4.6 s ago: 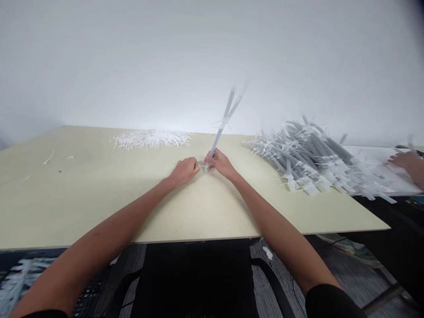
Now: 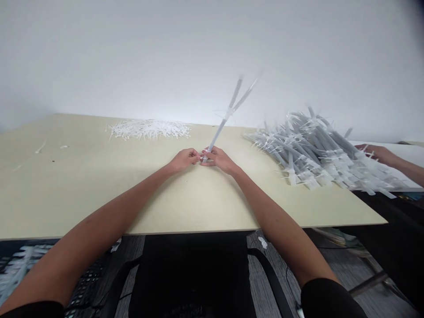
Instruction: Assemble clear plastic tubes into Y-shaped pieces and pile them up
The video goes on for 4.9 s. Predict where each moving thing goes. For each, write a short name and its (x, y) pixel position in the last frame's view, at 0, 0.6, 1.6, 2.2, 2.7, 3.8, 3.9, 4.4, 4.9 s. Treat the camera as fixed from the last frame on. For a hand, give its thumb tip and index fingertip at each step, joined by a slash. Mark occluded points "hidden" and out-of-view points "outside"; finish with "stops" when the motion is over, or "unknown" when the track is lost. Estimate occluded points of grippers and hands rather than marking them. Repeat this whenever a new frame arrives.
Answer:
Y-shaped clear plastic tube assembly with zip ties: (227, 116) (218, 115) (220, 115) (241, 128) (238, 126) (235, 125) (235, 125) (238, 125) (225, 121)
right hand: (203, 152)/(204, 152) (199, 160)/(201, 152) (201, 156)/(204, 155) (203, 149)/(203, 151) (204, 151)/(202, 153) (201, 156)/(202, 153) (201, 156)/(203, 153) (202, 155)/(204, 153) (199, 160)/(200, 157)

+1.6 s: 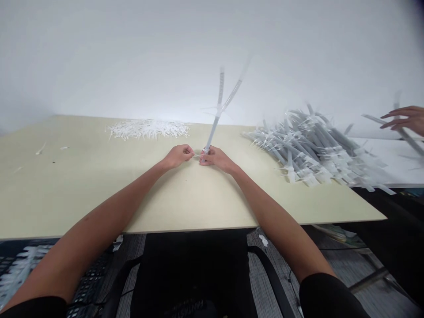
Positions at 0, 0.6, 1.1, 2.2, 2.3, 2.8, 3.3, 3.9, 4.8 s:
Y-shaped clear plastic tube assembly with zip ties: (218, 114) (239, 126) (237, 125) (234, 124) (234, 124) (236, 124) (224, 120) (243, 130) (247, 131)
left hand: (195, 154)/(193, 156) (201, 154)/(198, 156) (200, 153)/(198, 154) (198, 152)/(197, 155) (198, 152)/(197, 155) (198, 149)/(198, 152) (199, 152)/(197, 156) (203, 147)/(202, 143) (203, 149)/(201, 149)
right hand: (200, 155)/(203, 153) (202, 148)/(202, 150) (202, 150)/(200, 152) (200, 155)/(201, 152) (200, 155)/(202, 152) (201, 154)/(203, 152) (198, 159)/(199, 156) (211, 145)/(211, 144) (207, 146)/(205, 145)

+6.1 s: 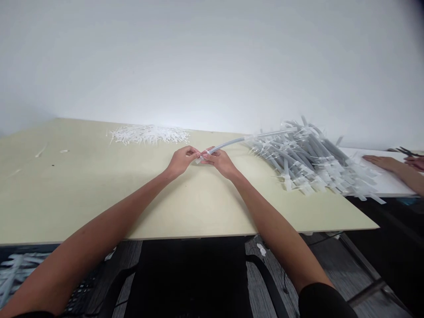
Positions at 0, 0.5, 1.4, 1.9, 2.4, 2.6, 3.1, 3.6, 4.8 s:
Y-shaped clear plastic tube assembly with zip ties: (244, 139) (241, 135) (241, 136) (237, 134) (236, 134) (231, 126) (224, 123) (233, 130) (235, 132)
left hand: (200, 153)/(199, 155) (201, 155)/(200, 158) (201, 156)/(199, 163) (200, 156)/(199, 159) (199, 157)/(196, 159) (197, 162)/(194, 168) (199, 161)/(196, 168) (201, 159)/(200, 165) (200, 161)/(196, 169)
right hand: (206, 155)/(204, 153) (205, 153)/(204, 153) (205, 156)/(204, 156) (203, 157)/(203, 156) (203, 158)/(203, 157) (201, 161)/(202, 159) (202, 157)/(203, 158) (203, 158)/(203, 158) (201, 163)/(203, 157)

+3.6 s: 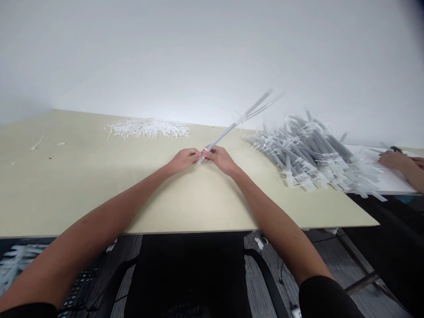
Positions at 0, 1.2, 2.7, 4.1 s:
Y-shaped clear plastic tube assembly with zip ties: (236, 124) (237, 126) (221, 121) (231, 133)
left hand: (202, 154)/(201, 160) (201, 156)/(197, 164) (206, 157)/(205, 158) (216, 143)/(228, 149)
right hand: (204, 153)/(203, 153) (202, 158)/(204, 152) (206, 148)/(204, 144) (230, 129)/(226, 127)

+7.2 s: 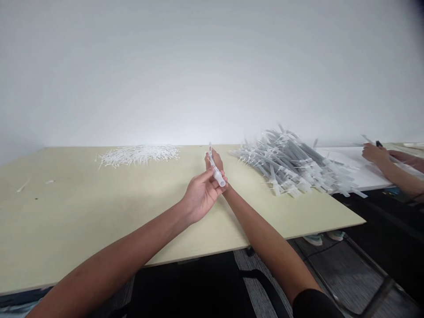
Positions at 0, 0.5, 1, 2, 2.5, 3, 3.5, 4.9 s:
Y-shaped clear plastic tube assembly with zip ties: (213, 165) (213, 167) (212, 167) (203, 148) (197, 146) (195, 146) (202, 142) (207, 156)
left hand: (216, 167)/(220, 167) (217, 171)/(221, 174) (209, 169)/(221, 174) (185, 166)/(192, 174) (189, 175)/(186, 177) (192, 177)/(190, 181) (188, 180)/(187, 182) (184, 172)/(187, 175)

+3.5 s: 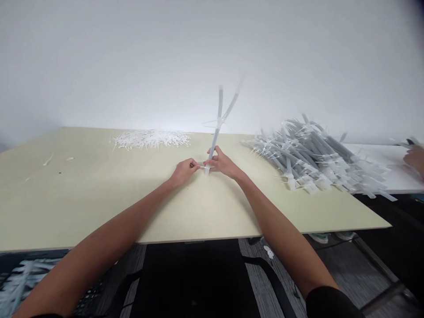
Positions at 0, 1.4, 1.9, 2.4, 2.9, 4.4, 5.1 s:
Y-shaped clear plastic tube assembly with zip ties: (217, 129) (223, 143) (219, 143) (195, 152) (203, 156) hidden (209, 152)
left hand: (200, 167)/(198, 169) (197, 159)/(199, 162) (201, 160)/(203, 163) (198, 150)/(202, 159) (208, 160)/(210, 170) (220, 173)/(220, 164) (207, 167)/(206, 153)
right hand: (207, 164)/(209, 155) (222, 142)/(215, 138) (220, 145)/(210, 140) (198, 169)/(198, 174) (211, 153)/(204, 141) unknown

